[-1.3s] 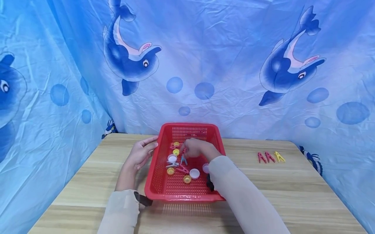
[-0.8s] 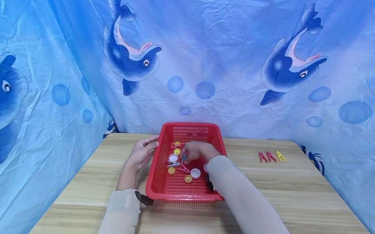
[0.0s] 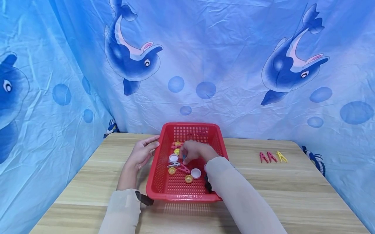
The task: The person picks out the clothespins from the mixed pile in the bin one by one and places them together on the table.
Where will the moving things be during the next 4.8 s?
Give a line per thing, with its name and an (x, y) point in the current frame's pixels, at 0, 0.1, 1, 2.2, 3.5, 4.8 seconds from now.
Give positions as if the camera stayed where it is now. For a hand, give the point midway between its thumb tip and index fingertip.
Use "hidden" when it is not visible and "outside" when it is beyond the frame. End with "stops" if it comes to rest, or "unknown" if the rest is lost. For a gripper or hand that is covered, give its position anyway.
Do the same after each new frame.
teal clothespin: (184, 157) (184, 157) (177, 148) (193, 124) (244, 136) (249, 158)
right hand: (178, 163) (178, 162) (173, 151) (189, 126) (240, 139) (246, 162)

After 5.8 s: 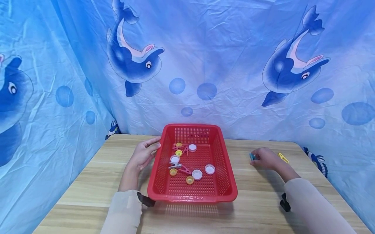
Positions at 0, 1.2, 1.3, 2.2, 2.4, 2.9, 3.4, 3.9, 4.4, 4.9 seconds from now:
red clothespin: (185, 170) (185, 170) (185, 170) (185, 170) (185, 170) (185, 170) (188, 168) (191, 168) stops
right hand: (251, 164) (240, 138) (235, 138) (194, 158) (190, 163) (188, 175) (188, 176) (189, 173) stops

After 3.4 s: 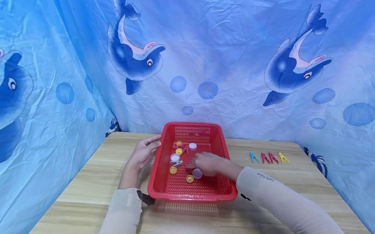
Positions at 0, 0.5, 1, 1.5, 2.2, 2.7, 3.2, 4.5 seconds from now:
red clothespin: (189, 166) (192, 167) (193, 166) (193, 167) (195, 161) (205, 153) (219, 146) (272, 145)
right hand: (188, 175) (189, 172) (189, 170) (187, 172) (188, 166) (199, 158) (215, 148) (271, 146)

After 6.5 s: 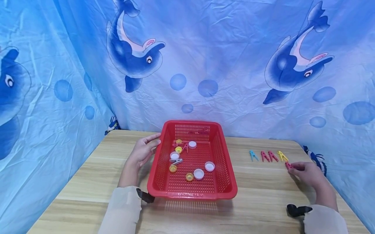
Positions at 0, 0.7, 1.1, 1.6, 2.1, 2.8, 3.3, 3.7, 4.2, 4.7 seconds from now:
right hand: (289, 169) (288, 158) (276, 149) (257, 135) (231, 122) (194, 120) (178, 130) (177, 139) (179, 148) (179, 152)

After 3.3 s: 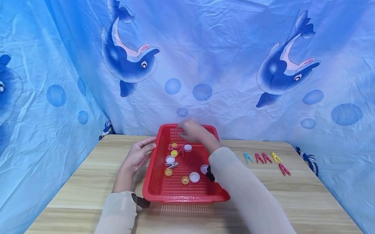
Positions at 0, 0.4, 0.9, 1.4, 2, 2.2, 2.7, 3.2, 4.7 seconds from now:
red clothespin: (181, 151) (181, 151) (181, 151) (181, 151) (180, 156) (180, 156) (180, 156) (180, 155) (173, 140)
right hand: (174, 134) (173, 143) (175, 152) (175, 156) (175, 160) (174, 159) (175, 157) (175, 158) (169, 144)

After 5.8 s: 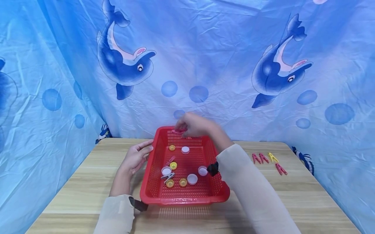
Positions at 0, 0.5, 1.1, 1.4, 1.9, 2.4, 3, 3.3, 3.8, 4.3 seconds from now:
red clothespin: (179, 131) (198, 132) (224, 138) (236, 143) (259, 156) (271, 163) (270, 168) stops
right hand: (174, 134) (192, 136) (219, 142) (233, 147) (256, 160) (266, 167) (266, 173) (265, 173) (268, 173) (263, 159)

